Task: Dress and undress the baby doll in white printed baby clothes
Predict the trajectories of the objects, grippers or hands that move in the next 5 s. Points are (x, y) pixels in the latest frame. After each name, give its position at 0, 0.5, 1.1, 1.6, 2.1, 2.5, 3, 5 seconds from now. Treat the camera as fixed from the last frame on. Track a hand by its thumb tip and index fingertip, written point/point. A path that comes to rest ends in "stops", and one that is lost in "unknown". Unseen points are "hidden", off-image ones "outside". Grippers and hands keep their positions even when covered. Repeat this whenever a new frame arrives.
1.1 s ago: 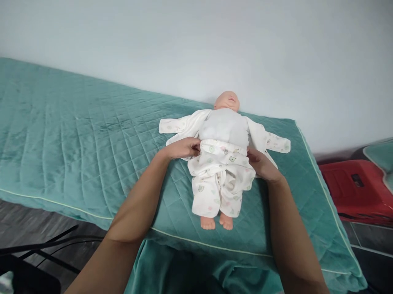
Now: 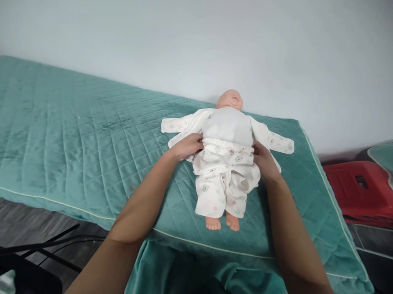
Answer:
left hand: (205, 150)/(211, 148) (207, 149)/(216, 144) (203, 148)/(211, 142) (219, 147)/(217, 139) (220, 137)/(214, 137) (215, 123)/(211, 124) (205, 137)/(203, 138) (202, 140)/(203, 138)

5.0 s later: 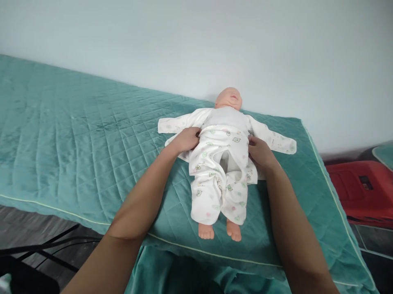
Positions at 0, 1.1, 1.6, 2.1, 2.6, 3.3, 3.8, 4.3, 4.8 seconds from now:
left hand: (201, 141)/(202, 139) (206, 143)/(212, 135) (207, 142)/(214, 136) (208, 141)/(215, 135) (210, 144)/(216, 133) (214, 138)/(219, 135) (215, 136)/(220, 131) stops
right hand: (240, 146)/(241, 144) (244, 146)/(242, 137) (246, 145)/(243, 139) (242, 142)/(242, 140) (241, 145)/(244, 141) (238, 143)/(241, 140) (241, 138)/(240, 137) (242, 137)/(245, 137) (242, 137)/(242, 140)

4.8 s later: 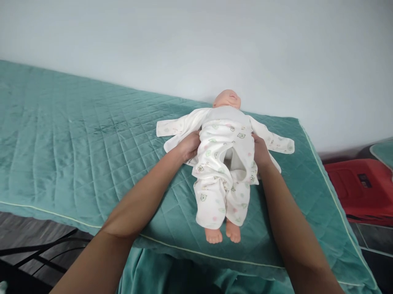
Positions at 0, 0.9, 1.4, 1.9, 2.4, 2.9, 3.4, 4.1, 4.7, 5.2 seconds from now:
white printed baby pants: (225, 171) (221, 171) (220, 174) (220, 169) (221, 168) (222, 166) stops
left hand: (214, 136)/(218, 131) (201, 129)/(203, 125) (218, 134)/(215, 131) (216, 113)/(211, 115) (216, 116)/(213, 118) (211, 111)/(207, 114) (210, 119)/(218, 116) (202, 130)/(205, 130) (207, 128)/(209, 131) (211, 133)/(213, 134)
right hand: (239, 137)/(239, 140) (251, 133)/(252, 133) (235, 139)/(242, 136) (235, 117)/(242, 126) (240, 120)/(241, 121) (238, 116)/(241, 121) (239, 122)/(232, 117) (241, 140)/(238, 138) (243, 138)/(238, 133) (237, 145)/(234, 136)

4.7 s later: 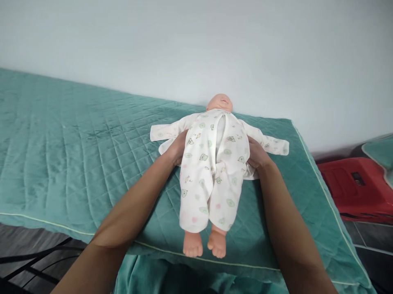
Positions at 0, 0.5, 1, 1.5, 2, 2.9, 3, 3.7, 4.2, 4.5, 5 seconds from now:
white printed baby pants: (214, 167) (215, 167) (216, 166) (215, 169) (216, 166) (215, 165) (215, 168) (216, 174) (219, 184) (217, 170) (223, 186)
left hand: (201, 131)/(203, 134) (204, 136)/(207, 137) (206, 136)/(207, 137) (204, 132)/(208, 135) (201, 128)/(205, 130) (195, 149)/(195, 139) (189, 169)/(190, 159) (197, 230)/(196, 227) (203, 248)/(206, 242) (229, 223)/(227, 214) (217, 231)/(220, 229)
right hand: (236, 140)/(232, 136) (231, 147)/(228, 139) (231, 143)/(229, 139) (230, 141)/(228, 140) (232, 140)/(231, 138) (238, 149)/(239, 135) (240, 164)/(243, 145) (211, 220)/(206, 214) (236, 228)/(230, 216) (233, 219)/(228, 215) (250, 249)/(244, 248)

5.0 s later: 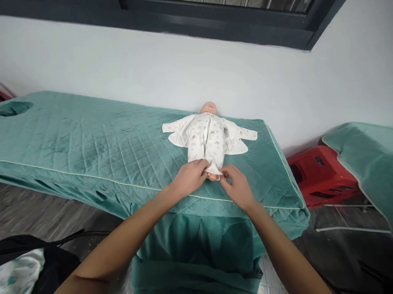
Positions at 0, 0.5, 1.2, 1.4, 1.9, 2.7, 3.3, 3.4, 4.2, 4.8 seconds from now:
white printed baby pants: (206, 145) (205, 150) (209, 148) (207, 148) (205, 148) (201, 155) stops
white printed baby shirt: (208, 133) (208, 133) (208, 133) (208, 133) (208, 133) (209, 138) (207, 134) (206, 134) (208, 140) (207, 142)
left hand: (204, 170)/(206, 170) (187, 157)/(191, 156) (201, 147)/(204, 142) (201, 149)/(204, 143) (194, 149)/(198, 146) (176, 141)/(170, 137) (203, 146)/(202, 149) (201, 143)/(201, 146) (207, 113)/(207, 116) (206, 114)/(208, 113)
right hand: (222, 176)/(219, 176) (225, 165)/(221, 165) (217, 152)/(211, 151) (217, 151)/(214, 153) (218, 155)/(216, 155) (242, 146)/(246, 146) (209, 148)/(212, 149) (212, 141)/(213, 144) (212, 109)/(213, 114) (208, 112)/(208, 114)

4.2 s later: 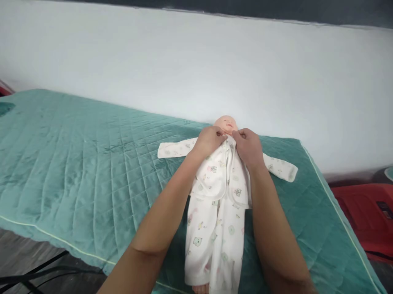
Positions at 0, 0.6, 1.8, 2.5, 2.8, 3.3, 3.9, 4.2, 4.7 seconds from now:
left hand: (226, 137)/(225, 140) (225, 139)/(228, 137) (219, 143)/(230, 138) (219, 139)/(225, 139) (221, 149)/(226, 149) (224, 151)/(224, 154) (223, 154)/(226, 155) (224, 153)/(225, 154) (222, 154)/(226, 152)
right hand: (234, 132)/(236, 140) (228, 138)/(227, 139) (224, 144)/(229, 138) (231, 143)/(229, 143) (225, 158)/(232, 157) (225, 160)/(229, 159) (231, 155)/(231, 155) (225, 157)/(226, 154) (219, 165)/(224, 155)

